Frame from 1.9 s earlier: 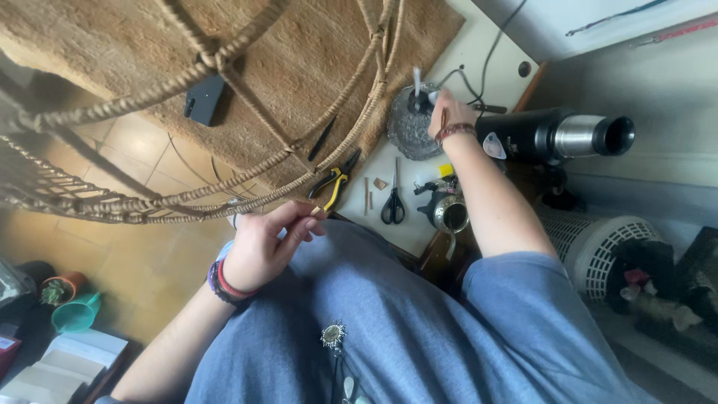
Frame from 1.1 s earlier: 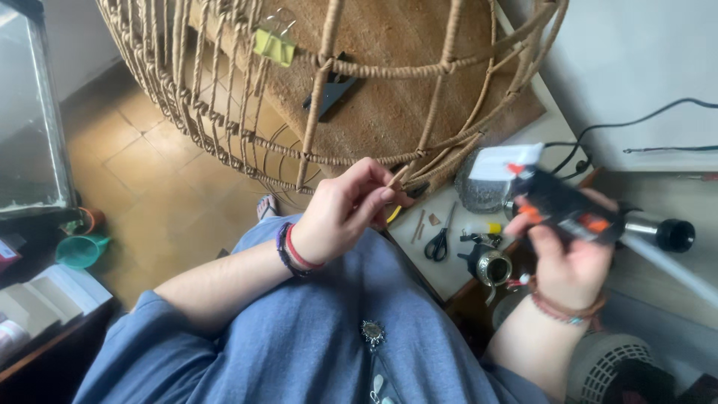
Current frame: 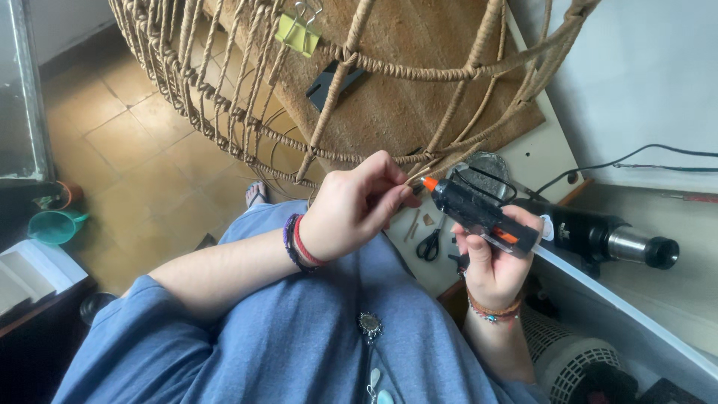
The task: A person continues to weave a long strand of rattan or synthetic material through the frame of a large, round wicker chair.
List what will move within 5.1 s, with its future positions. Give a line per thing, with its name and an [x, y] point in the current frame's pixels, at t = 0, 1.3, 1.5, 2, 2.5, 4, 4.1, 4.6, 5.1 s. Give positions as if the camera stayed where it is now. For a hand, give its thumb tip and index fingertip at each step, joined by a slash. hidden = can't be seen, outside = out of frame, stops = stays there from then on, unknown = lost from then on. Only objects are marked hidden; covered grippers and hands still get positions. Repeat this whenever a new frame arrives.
black and orange hot glue gun: [482, 217] [481, 218] [490, 216] [485, 213] [483, 211] [380, 179] [376, 180] [382, 183] [394, 185]
long tan weaving strand: [415, 178] [413, 183] [414, 178] [414, 180] [413, 178] [274, 179] [365, 144] [373, 146] [385, 149]
left hand: [406, 190]/[404, 188] [406, 194]/[403, 190] [404, 192]/[401, 188] [404, 193]/[401, 189] [403, 191]/[400, 187] [401, 204]/[393, 193] [394, 208]/[385, 198] [399, 209]/[389, 202] [410, 212]/[399, 199]
right hand: [474, 234]/[498, 214] [472, 234]/[493, 210] [477, 234]/[497, 207] [473, 227]/[486, 202] [472, 226]/[484, 201] [431, 201]/[437, 181] [430, 203]/[430, 185] [432, 195]/[419, 192] [435, 197]/[421, 203]

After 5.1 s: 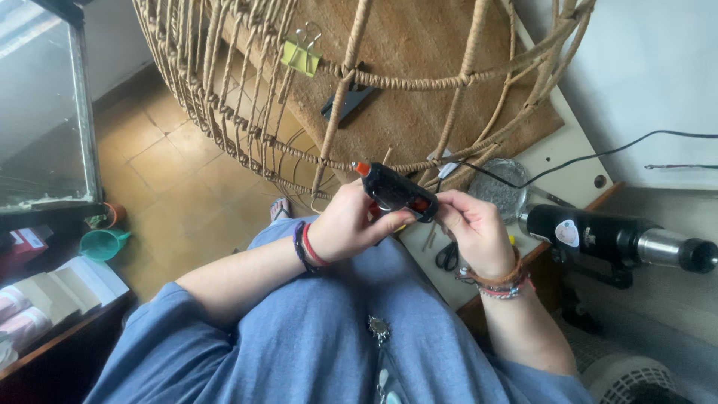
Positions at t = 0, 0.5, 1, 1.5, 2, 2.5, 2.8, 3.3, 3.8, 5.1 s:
black and orange hot glue gun: [397, 192] [407, 180] [497, 189] [478, 209] [470, 208] [469, 206] [471, 206] [480, 205] [488, 214] [518, 190]
long tan weaving strand: [386, 158] [396, 147] [397, 159] [402, 176] [401, 178] [404, 178] [405, 179] [406, 178] [412, 185] [408, 173]
left hand: [412, 217]/[403, 206] [429, 204]/[417, 194] [407, 201]/[424, 195] [386, 223]/[379, 214] [388, 228]/[379, 209] [391, 227]/[382, 206] [390, 227]/[382, 207] [391, 228]/[383, 209] [395, 233]/[386, 213] [409, 223]/[408, 207]
right hand: [439, 202]/[426, 209] [456, 221]/[460, 209] [470, 215]/[473, 193] [480, 231]/[489, 201] [470, 226]/[474, 205] [471, 223]/[472, 205] [471, 223]/[473, 205] [476, 223]/[482, 206] [484, 232]/[507, 213] [514, 205]/[548, 197]

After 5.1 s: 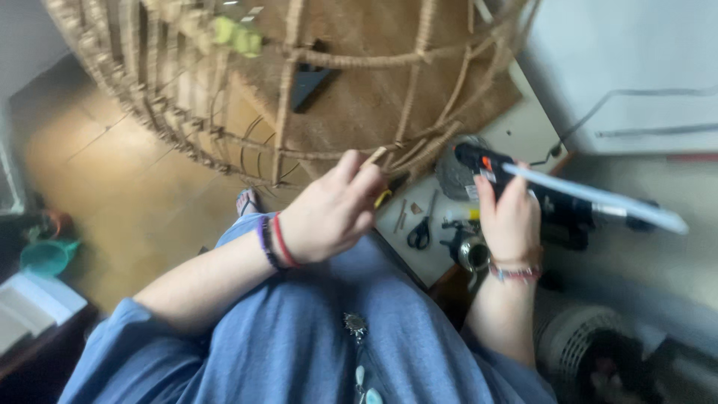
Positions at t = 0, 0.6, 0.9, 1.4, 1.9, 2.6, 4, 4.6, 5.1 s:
black and orange hot glue gun: [485, 165] [448, 167] [438, 169] [429, 173] stops
long tan weaving strand: [374, 157] [408, 154] [364, 151] [207, 137] [209, 109] [215, 100] [222, 82] [233, 86] [215, 112]
left hand: [378, 211]/[377, 194] [389, 179]/[403, 186] [347, 175]/[346, 168] [203, 157]/[217, 136] [200, 128]/[214, 103] [212, 119]/[218, 83] [218, 89]/[230, 86] [231, 89]/[234, 81] [193, 89]/[231, 84]
right hand: [481, 180]/[513, 170] [438, 179]/[446, 177] [435, 187]/[445, 181] [353, 156]/[346, 145] [239, 63]/[232, 68] [237, 62]/[245, 70] [224, 61]/[241, 83] [342, 144]/[329, 145] [326, 173]/[319, 179]

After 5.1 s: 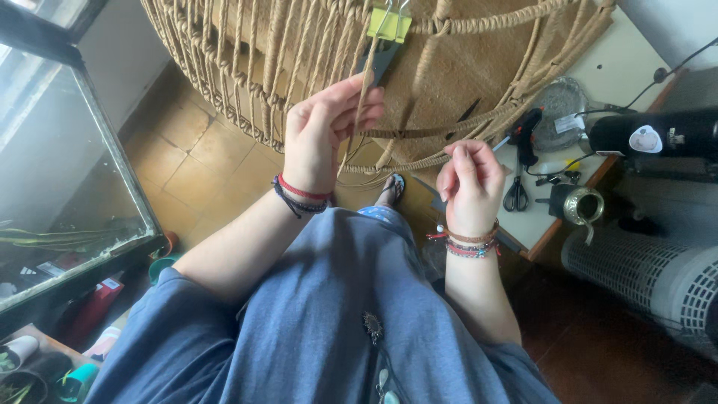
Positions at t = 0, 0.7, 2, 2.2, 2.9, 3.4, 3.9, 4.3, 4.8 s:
long tan weaving strand: [359, 110] [364, 99] [365, 81] [367, 72] [368, 77] [373, 75] hidden hidden hidden
left hand: [343, 92]/[367, 81] [373, 76]/[386, 77] [372, 77]/[376, 97] [371, 75]/[375, 93] [359, 88]/[361, 101] [367, 84]/[368, 99] [435, 189]/[426, 201] [448, 213]/[446, 214] [442, 217]/[434, 209]
right hand: [460, 149]/[450, 156] [444, 154]/[439, 157] [416, 102]/[404, 95] [385, 75]/[375, 76] [380, 69]/[378, 74] [389, 77]/[380, 77] [469, 209]/[464, 201] [551, 244]/[543, 238] [527, 227]/[521, 224]

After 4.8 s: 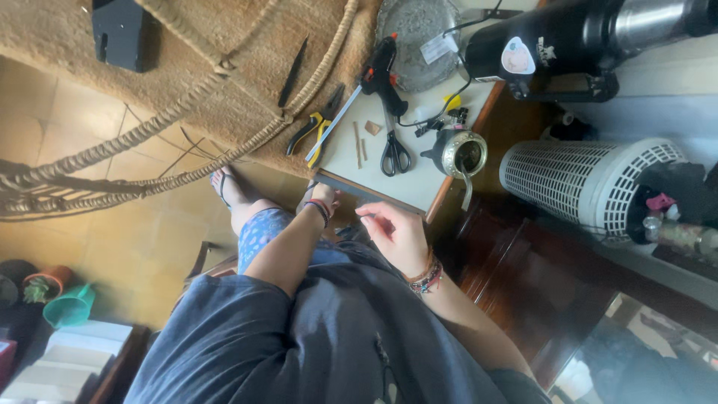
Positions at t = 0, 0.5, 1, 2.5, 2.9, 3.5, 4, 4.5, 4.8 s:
yellow and black pliers: [316, 125] [316, 125] [319, 105] outside outside outside outside [252, 178] [316, 166]
left hand: [333, 186]/[325, 177] [330, 185]/[323, 182] [308, 116]/[309, 117] outside outside outside outside outside [199, 114]/[198, 88]
right hand: [365, 215]/[357, 213] [373, 209]/[365, 207] [401, 208]/[391, 205] [52, 193]/[37, 118] [17, 206]/outside [5, 154]/outside [7, 170]/outside [277, 195]/[274, 170] [327, 196]/[327, 166]

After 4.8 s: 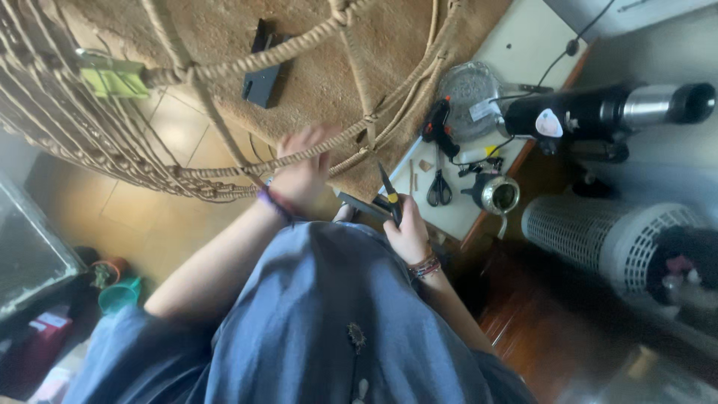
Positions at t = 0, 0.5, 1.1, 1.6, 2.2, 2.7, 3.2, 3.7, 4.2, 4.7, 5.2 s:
long tan weaving strand: [137, 137] [137, 137] [137, 137] [137, 137] [137, 137] [149, 167] [130, 156] [107, 150] [90, 145] [77, 144] [67, 135]
yellow and black pliers: [392, 195] [409, 187] [357, 96] [323, 100] [323, 100] [323, 100] hidden hidden hidden hidden hidden
black staple gun: [265, 67] [275, 65] [314, 161] [279, 228] [229, 250] [257, 195] [246, 185] [224, 177] [247, 180] [224, 178] [256, 236]
left hand: [329, 151]/[334, 135] [275, 100]/[246, 63] [325, 186]/[297, 174] [274, 265]/[259, 216] [218, 290]/[216, 224] [111, 194]/[130, 172] [96, 176]/[116, 194] [83, 166]/[106, 180] [77, 161]/[101, 180] [71, 163]/[96, 178] [78, 201]/[78, 161]
right hand: [391, 220]/[395, 197] [403, 210]/[414, 182] [348, 116]/[350, 117] [370, 217]/[360, 201] [283, 234]/[251, 199] [264, 243]/[254, 215] [251, 208]/[266, 167] [236, 201]/[248, 159] [267, 192]/[265, 168] [236, 208]/[248, 160] [242, 239]/[249, 191]

